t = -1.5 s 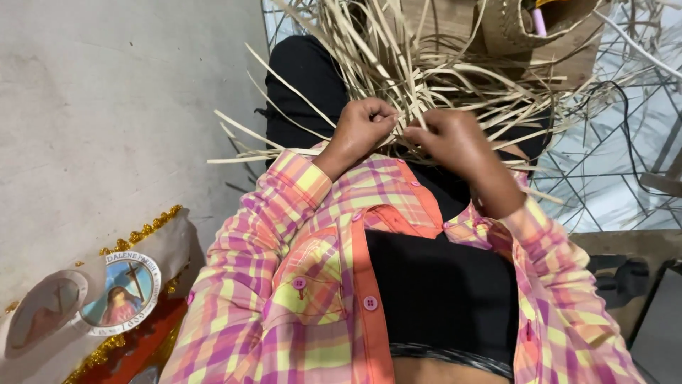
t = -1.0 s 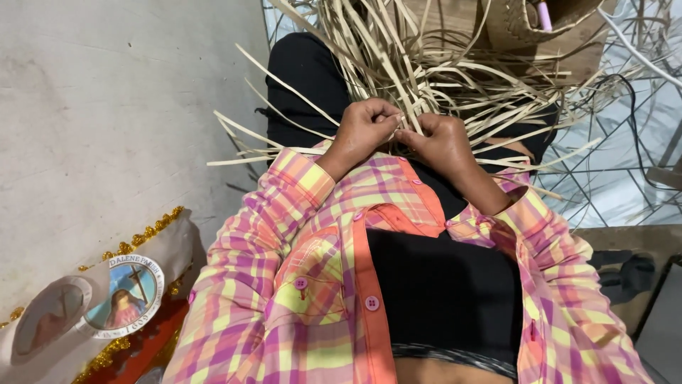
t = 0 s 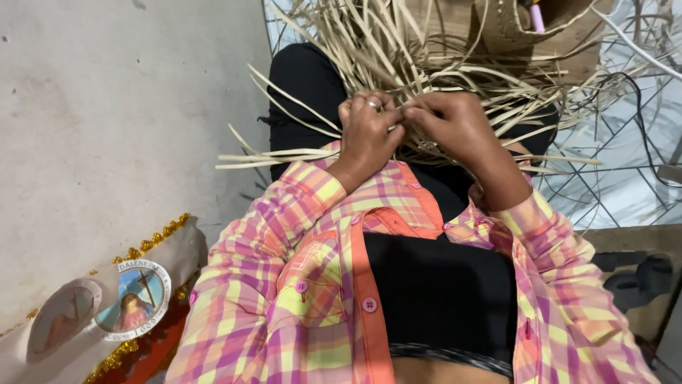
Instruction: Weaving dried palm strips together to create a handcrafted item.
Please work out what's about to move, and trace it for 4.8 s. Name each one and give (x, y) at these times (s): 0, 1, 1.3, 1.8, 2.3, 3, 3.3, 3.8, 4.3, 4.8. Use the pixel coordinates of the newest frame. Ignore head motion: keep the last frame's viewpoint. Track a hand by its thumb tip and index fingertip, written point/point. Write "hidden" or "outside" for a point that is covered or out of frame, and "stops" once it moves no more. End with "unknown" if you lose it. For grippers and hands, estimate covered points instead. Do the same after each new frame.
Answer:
left hand: (403, 123)/(400, 121) (404, 126)/(403, 121) (395, 121)/(397, 118) (403, 123)/(406, 114) (401, 115)/(405, 109) (408, 124)/(403, 130) (402, 124)/(400, 128) (409, 137)/(408, 126) (414, 135)/(401, 140) (415, 144)/(409, 136)
right hand: (405, 116)/(407, 111) (398, 175)/(399, 162) (491, 181)/(497, 161) (464, 123)/(456, 69) (414, 135)/(420, 130) (420, 93)/(417, 88) (421, 114)/(416, 101) (400, 102)/(397, 98) (423, 113)/(422, 111) (407, 109)/(405, 102)

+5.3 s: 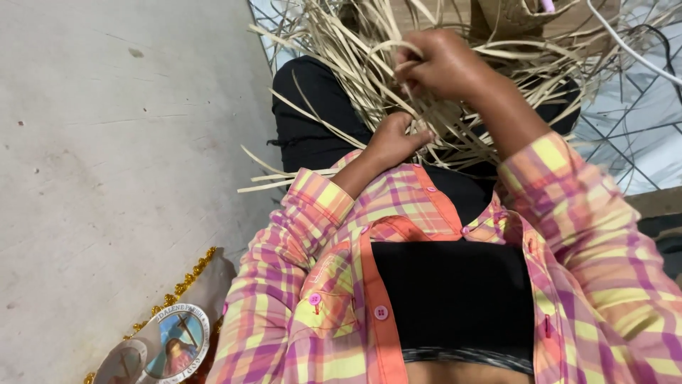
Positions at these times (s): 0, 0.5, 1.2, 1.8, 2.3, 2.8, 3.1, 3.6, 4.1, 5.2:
left hand: (427, 138)/(421, 138) (421, 124)/(413, 138) (419, 116)/(408, 130) (417, 133)/(421, 110) (419, 137)/(408, 140) (424, 125)/(409, 136) (416, 127)/(411, 129) (423, 134)/(417, 134) (430, 136)/(419, 119) (424, 110)/(421, 121)
right hand: (399, 75)/(399, 74) (430, 163)/(428, 146) (435, 129)/(440, 141) (418, 98)/(422, 98) (405, 89)/(411, 98) (433, 100)/(435, 104) (414, 90)/(415, 90) (417, 99)/(412, 90) (402, 86)/(396, 79) (430, 115)/(432, 107)

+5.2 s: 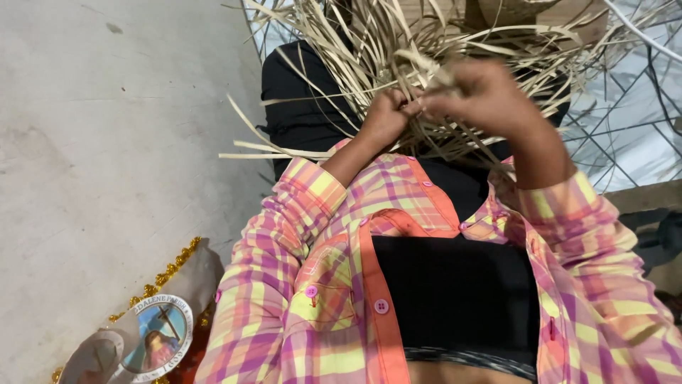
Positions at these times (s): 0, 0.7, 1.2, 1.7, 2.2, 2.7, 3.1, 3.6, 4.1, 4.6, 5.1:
left hand: (421, 103)/(417, 114) (431, 121)/(422, 109) (426, 116)/(420, 115) (435, 103)/(433, 94) (413, 86)/(406, 86) (417, 122)/(422, 108) (421, 105)/(419, 94) (413, 114)/(425, 91) (416, 101)/(420, 94) (424, 104)/(422, 112) (432, 108)/(427, 106)
right hand: (429, 105)/(431, 97) (425, 87)/(427, 90) (423, 62)/(420, 72) (406, 26)/(403, 29) (438, 109)/(442, 104) (440, 117)/(441, 108) (432, 118)/(450, 124) (432, 102)/(423, 91) (434, 80)/(439, 79) (437, 57)/(431, 38) (427, 85)/(420, 71)

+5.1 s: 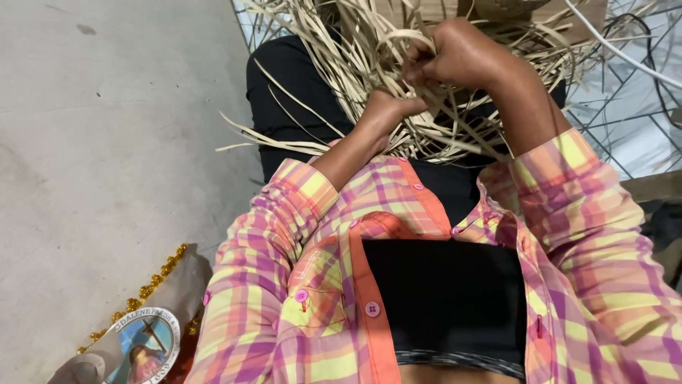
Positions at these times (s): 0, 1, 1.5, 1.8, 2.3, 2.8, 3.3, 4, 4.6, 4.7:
left hand: (424, 105)/(419, 103) (420, 119)/(425, 103) (416, 89)/(419, 90) (414, 93)/(419, 92) (428, 114)/(426, 102) (427, 100)/(417, 114) (420, 83)/(415, 94) (370, 91)/(365, 98) (412, 78)/(409, 73) (415, 80)/(406, 83)
right hand: (418, 81)/(411, 67) (433, 87)/(427, 76) (447, 90)/(442, 85) (443, 110)/(435, 98) (416, 80)/(420, 75) (422, 28)/(429, 14) (417, 127)/(444, 109) (411, 128)/(434, 138) (404, 140)/(431, 140) (418, 117)/(434, 107)

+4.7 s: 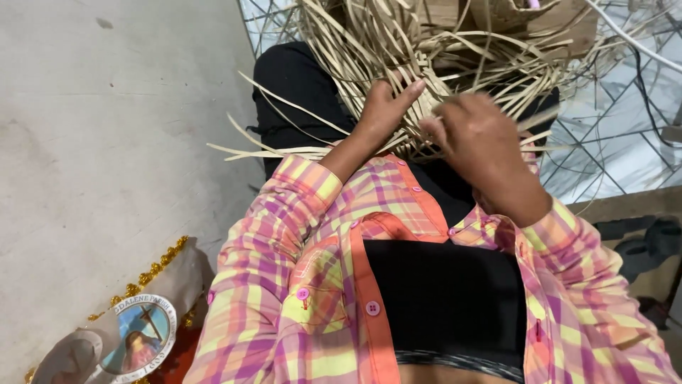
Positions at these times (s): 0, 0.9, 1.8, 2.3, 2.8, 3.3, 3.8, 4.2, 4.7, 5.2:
left hand: (421, 85)/(410, 88) (428, 120)/(419, 111) (424, 130)/(428, 111) (427, 129)/(429, 113) (434, 88)/(427, 87) (432, 91)/(421, 98) (425, 91)/(429, 87) (417, 92)/(420, 103) (414, 101)/(399, 105) (407, 85)/(400, 72)
right hand: (424, 120)/(440, 112) (453, 78)/(457, 80) (428, 74)/(422, 72) (430, 52)/(420, 46) (461, 125)/(462, 126) (577, 121)/(561, 111) (433, 77)/(439, 77) (423, 79)/(423, 77) (428, 78)/(419, 75) (421, 81)/(420, 75)

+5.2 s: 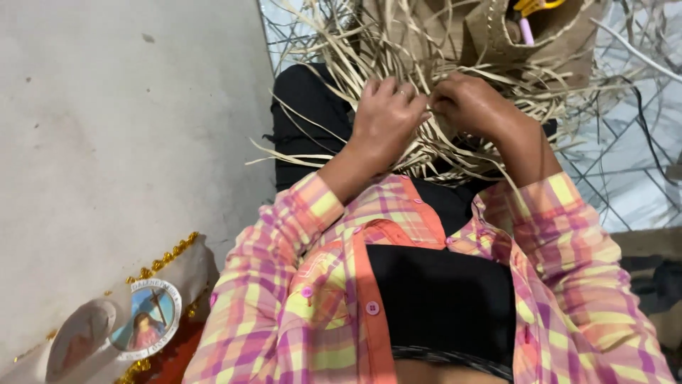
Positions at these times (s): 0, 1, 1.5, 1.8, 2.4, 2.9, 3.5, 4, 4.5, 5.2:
partly woven palm strip piece: (432, 128) (422, 121) (426, 119) (421, 115) (422, 121) (430, 129) (429, 130) (433, 128) (432, 132) (425, 132)
left hand: (426, 111)/(420, 99) (293, 24)/(292, 50) (411, 111)/(409, 109) (373, 84)/(374, 68) (313, 50)/(313, 37) (424, 121)/(423, 119) (422, 131)/(421, 124) (419, 129)/(417, 131) (421, 129)/(413, 140) (414, 132)/(414, 140)
right hand: (439, 108)/(438, 102) (447, 101)/(450, 106) (438, 106)/(442, 103) (438, 111)/(443, 107) (443, 108)/(443, 107) (435, 139)/(443, 134) (446, 138)/(445, 135) (432, 164)/(433, 160) (425, 175)/(429, 169) (432, 133)/(433, 135)

